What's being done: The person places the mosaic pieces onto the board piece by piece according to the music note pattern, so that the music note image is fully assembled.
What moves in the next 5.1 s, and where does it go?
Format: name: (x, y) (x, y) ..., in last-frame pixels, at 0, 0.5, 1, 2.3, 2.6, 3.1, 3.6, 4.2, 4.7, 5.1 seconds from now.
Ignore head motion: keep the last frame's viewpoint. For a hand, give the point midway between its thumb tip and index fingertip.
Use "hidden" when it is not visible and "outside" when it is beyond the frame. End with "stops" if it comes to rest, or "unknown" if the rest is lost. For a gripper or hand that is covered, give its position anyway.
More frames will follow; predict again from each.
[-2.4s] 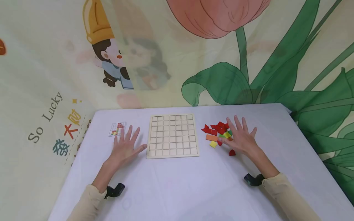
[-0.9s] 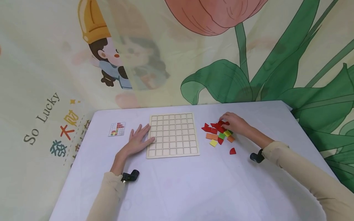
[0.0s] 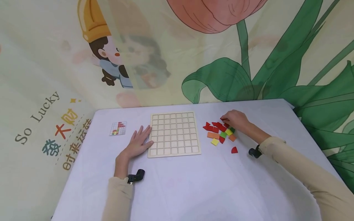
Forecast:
red square tile: (223, 120) (223, 114) (186, 115) (172, 116) stops
right hand: (222, 122) (221, 118) (184, 117) (171, 118) (169, 117) (181, 151) (219, 158) (229, 141) (230, 125) (230, 124)

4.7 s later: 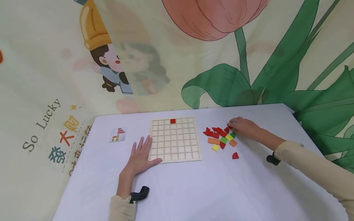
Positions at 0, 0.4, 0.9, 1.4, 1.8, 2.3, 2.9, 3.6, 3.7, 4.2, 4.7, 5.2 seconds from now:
red square tile: (230, 126) (229, 126) (211, 115) (187, 130) stops
right hand: (230, 129) (230, 128) (210, 117) (187, 132) (185, 133) (186, 131) (220, 136) (223, 150) (223, 150) (218, 142) (216, 140) (212, 135)

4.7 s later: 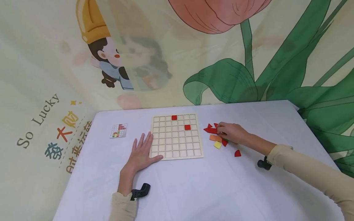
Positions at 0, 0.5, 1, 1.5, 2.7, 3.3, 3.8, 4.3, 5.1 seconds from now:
red square tile: (218, 132) (216, 128) (183, 126) (177, 128) stops
right hand: (218, 138) (214, 133) (182, 129) (176, 130) (192, 152) (221, 152) (232, 144) (224, 136) (215, 129)

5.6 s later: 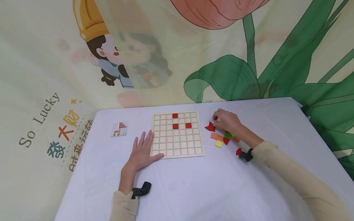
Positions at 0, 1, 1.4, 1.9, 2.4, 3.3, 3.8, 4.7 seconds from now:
red triangle tile: (215, 119) (189, 116) (187, 119) stops
right hand: (213, 122) (186, 121) (185, 123) (187, 121) (213, 138) (224, 144) (231, 142) (230, 145)

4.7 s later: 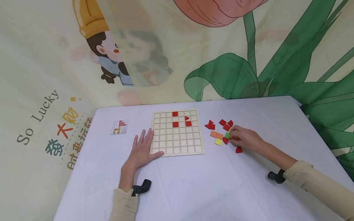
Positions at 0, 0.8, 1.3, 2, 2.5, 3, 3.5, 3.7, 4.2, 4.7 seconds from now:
light green square tile: (228, 136) (191, 137) (176, 137) stops
red quarter-circle tile: (230, 123) (230, 123) (230, 123) (230, 123) (230, 123) (230, 123) (230, 123) (230, 123) (230, 122) (218, 122)
right hand: (230, 143) (191, 139) (174, 139) (180, 151) (210, 172) (215, 166) (231, 127) (230, 127) (231, 125) (216, 127)

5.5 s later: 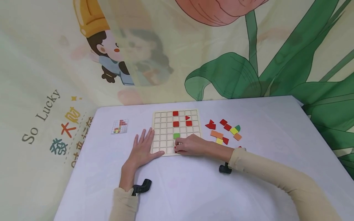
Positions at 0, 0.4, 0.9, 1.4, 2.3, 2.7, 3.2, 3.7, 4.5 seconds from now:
dark green quarter-circle tile: (238, 128) (238, 128) (238, 128) (238, 128) (238, 129) (238, 129) (239, 127) (240, 128) (228, 126)
right hand: (176, 153) (175, 155) (176, 156) (177, 159) (228, 129) (238, 131) (238, 130) (239, 131) (226, 129)

